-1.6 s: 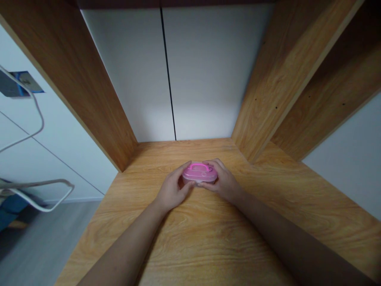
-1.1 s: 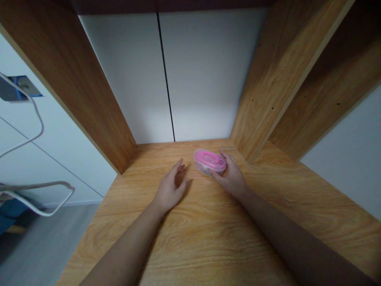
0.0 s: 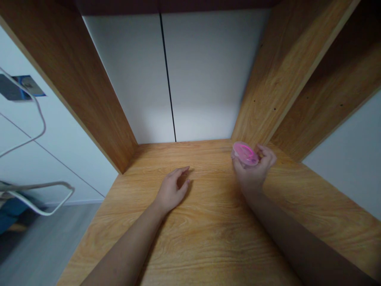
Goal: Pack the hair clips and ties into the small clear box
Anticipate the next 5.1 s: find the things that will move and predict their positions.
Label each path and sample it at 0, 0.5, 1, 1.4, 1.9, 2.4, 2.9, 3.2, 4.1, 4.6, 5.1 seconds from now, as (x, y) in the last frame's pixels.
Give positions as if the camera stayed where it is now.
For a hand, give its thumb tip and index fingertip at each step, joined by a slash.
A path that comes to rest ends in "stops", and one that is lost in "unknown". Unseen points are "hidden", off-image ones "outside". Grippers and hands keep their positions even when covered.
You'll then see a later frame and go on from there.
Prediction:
small clear box with hinged lid: (245, 158) (245, 158) (245, 158) (245, 158) (245, 157) (229, 153) (197, 176) (193, 175) (195, 176) stops
pink oval tray: (245, 154) (245, 153) (245, 153) (245, 153) (245, 153) (231, 149) (197, 174) (193, 173) (195, 174) stops
left hand: (189, 180)/(190, 168) (192, 188)/(193, 185) (190, 187)/(193, 184) (190, 186)/(193, 184) (190, 186)/(193, 184) (190, 186)/(193, 179) (194, 186)/(185, 160) (197, 187)/(186, 168) (199, 189)/(193, 163) stops
right hand: (233, 157)/(253, 147) (205, 193)/(201, 182) (205, 192)/(201, 182) (219, 168)/(216, 161) (239, 158)/(257, 150) (228, 158)/(240, 148) (207, 181)/(203, 165) (209, 173)/(211, 167) (202, 180)/(208, 174) (201, 183)/(212, 178) (201, 182)/(211, 179)

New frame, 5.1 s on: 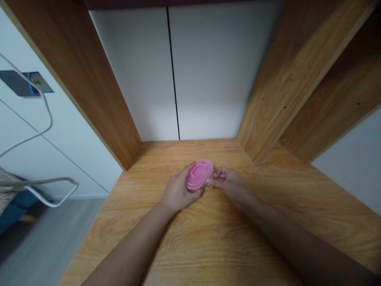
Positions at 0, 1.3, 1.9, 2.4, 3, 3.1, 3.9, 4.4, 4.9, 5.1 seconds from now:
pink oval tray: (199, 175) (205, 177) (206, 176) (239, 155) (232, 161) (232, 163) (229, 168) (233, 163) (241, 157) (235, 159)
small black hair ties: hidden (214, 171) (218, 169) (250, 160) hidden hidden hidden (238, 187) stops
small pastel hair ties: hidden (204, 177) (209, 176) (241, 157) (233, 161) (232, 162) (222, 168) (231, 175) stops
left hand: (202, 189)/(197, 163) (202, 194)/(191, 159) (200, 194)/(192, 161) (197, 189)/(188, 160) stops
right hand: (206, 181)/(215, 178) (209, 186)/(209, 161) (210, 185)/(213, 163) (233, 158)/(248, 150) (230, 166)/(236, 155) (233, 163)/(237, 156) (232, 166)/(231, 163) (237, 161)/(237, 159) (242, 159)/(242, 152) (238, 164)/(234, 162)

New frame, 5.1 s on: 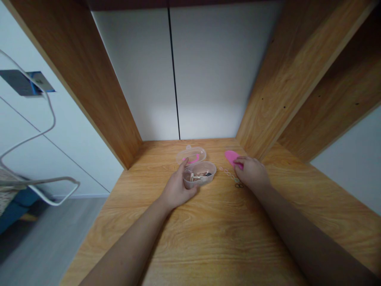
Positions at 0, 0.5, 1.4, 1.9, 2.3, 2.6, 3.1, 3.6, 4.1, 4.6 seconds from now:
small clear box with hinged lid: (199, 174) (200, 174) (205, 175) (208, 175) (210, 174) (214, 175) (215, 172) (199, 169) (193, 166) hidden
pink oval tray: (235, 159) (242, 154) (245, 159) stops
black hair clips: (208, 175) (209, 175) hidden hidden hidden hidden (207, 196) stops
silver hair clips: (198, 176) (199, 176) (201, 178) (213, 183) (220, 195) stops
left hand: (197, 187)/(187, 159) (197, 187)/(189, 158) (195, 185)/(186, 160) (193, 184)/(196, 163) (193, 183)/(203, 169) (196, 184)/(209, 176) (195, 183)/(208, 174) (190, 179)/(181, 152) (192, 177)/(174, 153) unknown
right hand: (238, 163)/(234, 161) (232, 164)/(234, 156) (220, 169)/(219, 158) (225, 169)/(222, 168) (226, 168)/(224, 169) (230, 169)/(228, 171) (228, 167)/(226, 168) (221, 172)/(216, 160) (216, 181)/(212, 181) (204, 199)/(203, 189)

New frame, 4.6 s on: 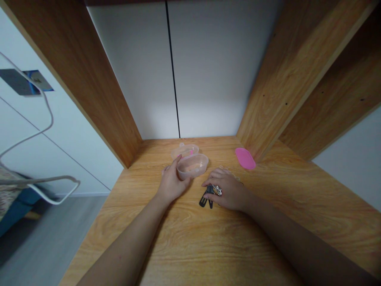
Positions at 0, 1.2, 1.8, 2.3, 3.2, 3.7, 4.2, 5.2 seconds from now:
small clear box with hinged lid: hidden (205, 176) (197, 168) (194, 166) (194, 166) (194, 165) (193, 166) (206, 177)
black hair clips: (207, 196) (207, 172) (202, 173) (199, 171) (199, 171) (199, 171) (199, 171) (209, 186)
silver hair clips: (217, 190) (217, 190) (217, 190) (214, 194) (212, 198) (208, 198) (209, 198) (206, 176)
right hand: (204, 197)/(203, 187) (213, 170)/(214, 171) (217, 174)/(219, 178) (210, 198)/(215, 195) (209, 202)/(213, 199) (210, 200)/(206, 200) (215, 201)/(213, 201) (213, 177)/(212, 177)

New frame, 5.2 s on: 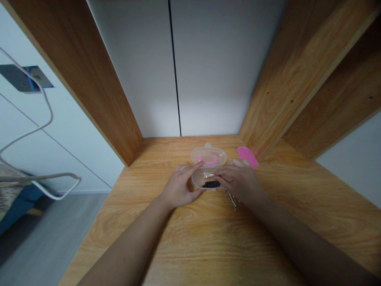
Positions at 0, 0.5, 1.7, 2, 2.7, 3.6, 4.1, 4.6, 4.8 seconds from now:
small clear box with hinged lid: (208, 176) (204, 168) (195, 164) (198, 165) (208, 178) (204, 170) stops
black hair clips: (211, 184) (209, 176) (200, 171) (202, 172) hidden hidden hidden hidden hidden
silver hair clips: (209, 175) (206, 174) (198, 167) (200, 167) hidden (202, 173) stops
silver hair clips: (232, 199) (232, 199) (224, 185) (219, 180) (214, 186) (207, 172) stops
left hand: (204, 189)/(204, 162) (199, 182)/(194, 157) (193, 175)/(184, 154) (195, 177)/(187, 155) (206, 196)/(206, 166) (200, 184)/(194, 159) stops
right hand: (214, 176)/(214, 176) (223, 168)/(223, 169) (221, 186)/(225, 188) (216, 180)/(219, 181) (212, 179)/(215, 180) outside unknown

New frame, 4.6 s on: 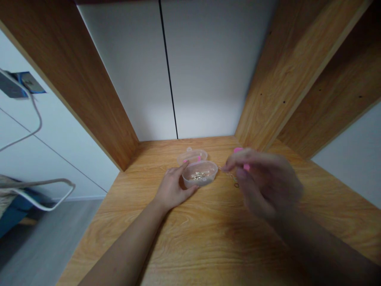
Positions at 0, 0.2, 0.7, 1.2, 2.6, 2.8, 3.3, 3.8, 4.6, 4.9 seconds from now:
pink oval tray: (243, 158) (243, 158) (243, 155) (206, 158) (198, 170) stops
left hand: (197, 187)/(189, 162) (197, 187)/(190, 162) (195, 187)/(189, 161) (194, 185)/(186, 158) (192, 176)/(193, 160) (193, 176)/(193, 161) (190, 174)/(191, 160) (185, 172)/(188, 162) stops
right hand: (235, 181)/(222, 163) (233, 154)/(229, 147) (240, 162)/(243, 165) (221, 167)/(217, 166) (214, 179)/(205, 178) (214, 179)/(205, 179) (229, 161)/(220, 155) (228, 167)/(229, 169) (235, 174)/(236, 176) (235, 175)/(236, 179)

